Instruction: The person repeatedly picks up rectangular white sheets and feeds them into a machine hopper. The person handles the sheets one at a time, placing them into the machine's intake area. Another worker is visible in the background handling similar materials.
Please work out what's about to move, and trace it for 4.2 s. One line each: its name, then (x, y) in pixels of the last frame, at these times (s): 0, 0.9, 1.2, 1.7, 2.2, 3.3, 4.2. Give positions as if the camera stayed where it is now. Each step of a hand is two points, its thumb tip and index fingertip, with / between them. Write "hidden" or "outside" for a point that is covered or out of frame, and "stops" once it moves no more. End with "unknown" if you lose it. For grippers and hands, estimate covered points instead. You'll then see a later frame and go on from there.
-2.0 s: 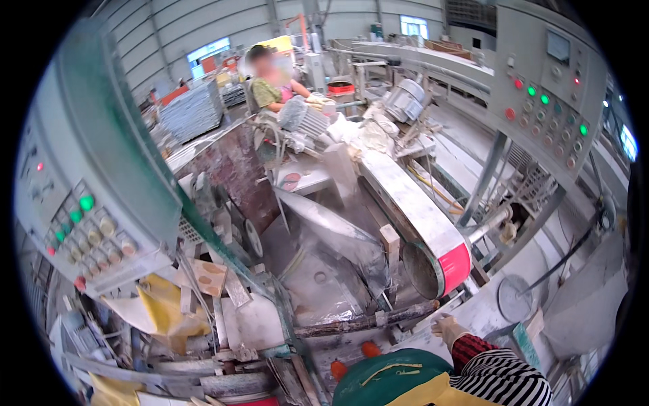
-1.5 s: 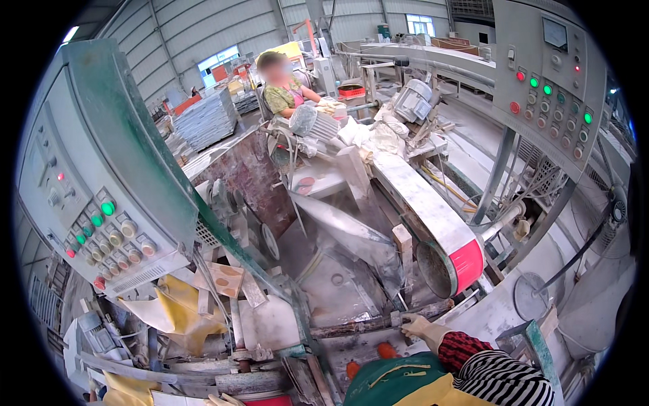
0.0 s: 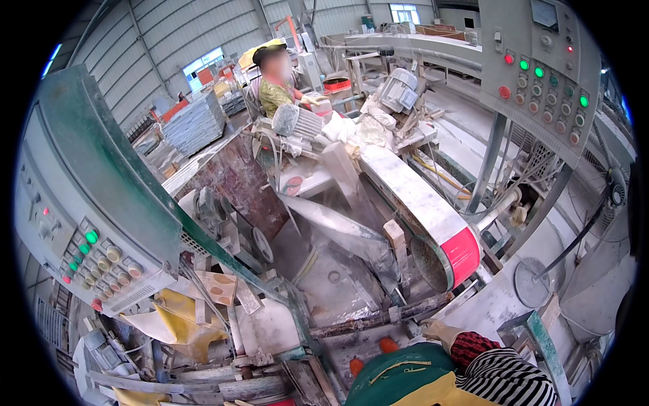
white rectangular tile: hidden hidden hidden (349, 292) (458, 240) (450, 235) (445, 226)
left hand: (235, 402)/(226, 405) (244, 401)/(226, 403) (245, 384)/(239, 383) (337, 336)/(327, 308) (234, 405)/(220, 396) outside/(203, 405) (226, 398)/(220, 400)
right hand: (421, 333)/(420, 323) (403, 334)/(402, 327) (379, 330)/(376, 323) (353, 304)/(356, 276) (450, 250)/(469, 241) (450, 275)/(456, 267) (403, 324)/(401, 315)

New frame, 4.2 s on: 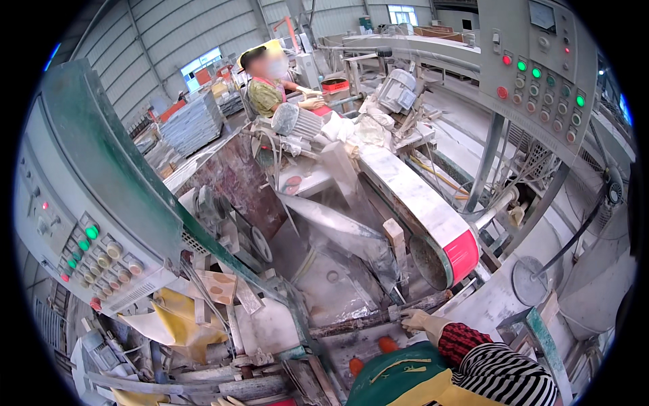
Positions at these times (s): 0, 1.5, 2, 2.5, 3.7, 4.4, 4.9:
white rectangular tile: hidden hidden hidden hidden (457, 234) (450, 236) (447, 226)
left hand: (227, 399)/(220, 401) (223, 397)/(207, 404) (227, 402)/outside (260, 378)/(240, 370) outside/(228, 402) (227, 405)/(211, 404) outside
right hand: (403, 322)/(400, 314) (423, 325)/(421, 317) (413, 327)/(410, 320) (384, 326)/(381, 322) (449, 245)/(467, 238) (449, 260)/(460, 251) (448, 309)/(450, 300)

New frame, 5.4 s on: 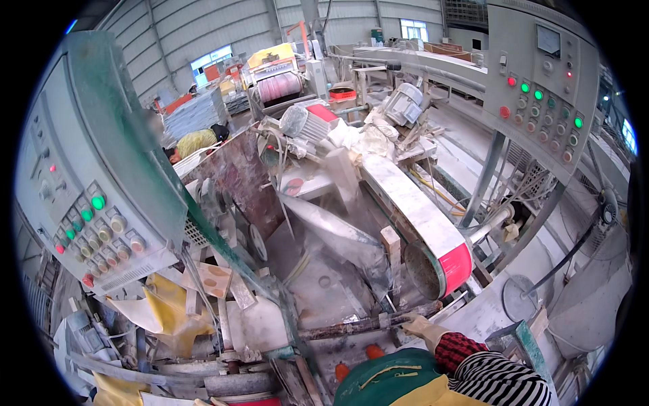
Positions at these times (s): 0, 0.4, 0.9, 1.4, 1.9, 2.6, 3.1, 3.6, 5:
white rectangular tile: hidden hidden hidden hidden hidden (399, 275) (452, 253) (449, 249) (447, 241)
left hand: (211, 398)/(197, 401) (213, 397)/(200, 400) (198, 395)/(184, 402) (212, 397)/(192, 401) (232, 388)/(219, 382) (270, 344)/(255, 330) (220, 400)/(205, 392) (223, 397)/(210, 389) (222, 405)/(209, 393)
right hand: (403, 327)/(401, 317) (425, 333)/(424, 326) (409, 328)/(409, 319) (398, 332)/(397, 324) (381, 332)/(381, 324) (402, 283)/(411, 268) (450, 259)/(466, 252) (446, 257)/(459, 257) (438, 254)/(439, 247)

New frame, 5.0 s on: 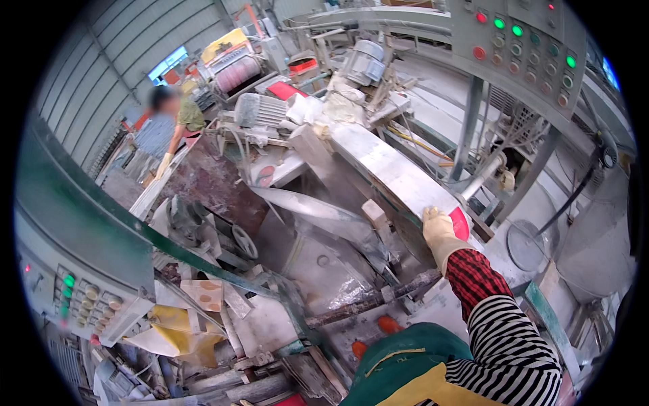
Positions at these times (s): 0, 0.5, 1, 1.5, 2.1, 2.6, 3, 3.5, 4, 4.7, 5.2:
white rectangular tile: hidden hidden hidden outside (264, 367) (301, 301) (389, 249) (444, 222) (437, 213) (436, 211) (438, 205)
left hand: outside/(234, 402) (247, 401)/(231, 405) outside outside (247, 404)/(237, 403) (315, 325)/(294, 306) (243, 364)/(228, 357) (240, 403)/outside outside outside outside/(231, 403)
right hand: (428, 220)/(428, 211) (425, 248)/(424, 230) (426, 279)/(428, 270) (404, 301)/(407, 292) (413, 306)/(414, 302) (310, 318)/(305, 308) (388, 265)/(394, 242) (439, 231)/(452, 217) (434, 226)/(443, 215) (440, 230)/(446, 208) (436, 229)/(432, 208)

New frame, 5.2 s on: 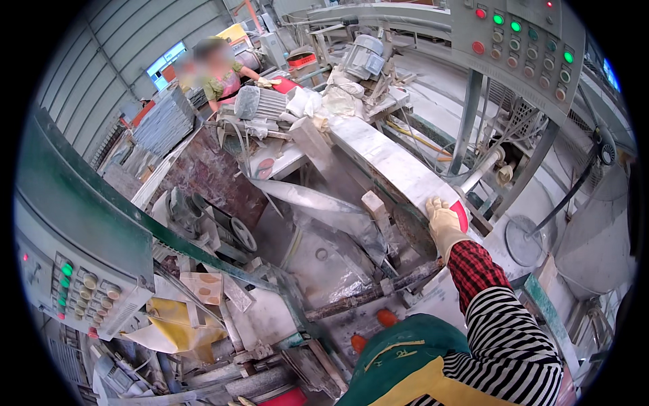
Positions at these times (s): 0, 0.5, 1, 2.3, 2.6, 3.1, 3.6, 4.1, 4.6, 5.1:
white rectangular tile: (437, 198) (437, 200) (433, 199) (424, 190) stops
right hand: (435, 220)/(431, 200) (430, 215)/(426, 202) (436, 229)/(432, 212) (419, 300)/(420, 293) (421, 304)/(418, 296) (413, 305)/(409, 301) (413, 310)/(410, 303) (413, 312)/(408, 305) (414, 312)/(408, 309) (407, 312)/(405, 303)

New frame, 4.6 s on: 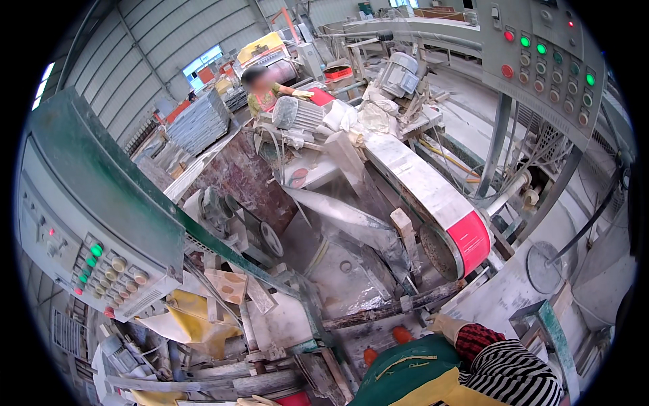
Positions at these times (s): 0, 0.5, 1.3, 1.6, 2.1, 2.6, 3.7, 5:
white rectangular tile: hidden hidden (338, 288) (435, 242) (458, 222) (458, 219) stops
left hand: (254, 396)/(241, 401) (256, 397)/(243, 400) (347, 317)/(337, 293) (278, 348)/(256, 335) (256, 399)/(251, 391) (256, 395)/(240, 394) (243, 404)/(228, 405) (252, 395)/(238, 390)
right hand: (429, 331)/(424, 327) (423, 330)/(422, 321) (341, 310)/(341, 290) (431, 254)/(449, 234) (455, 231)/(473, 221) (455, 234)/(471, 225) (402, 324)/(401, 313) (468, 241)/(482, 228)

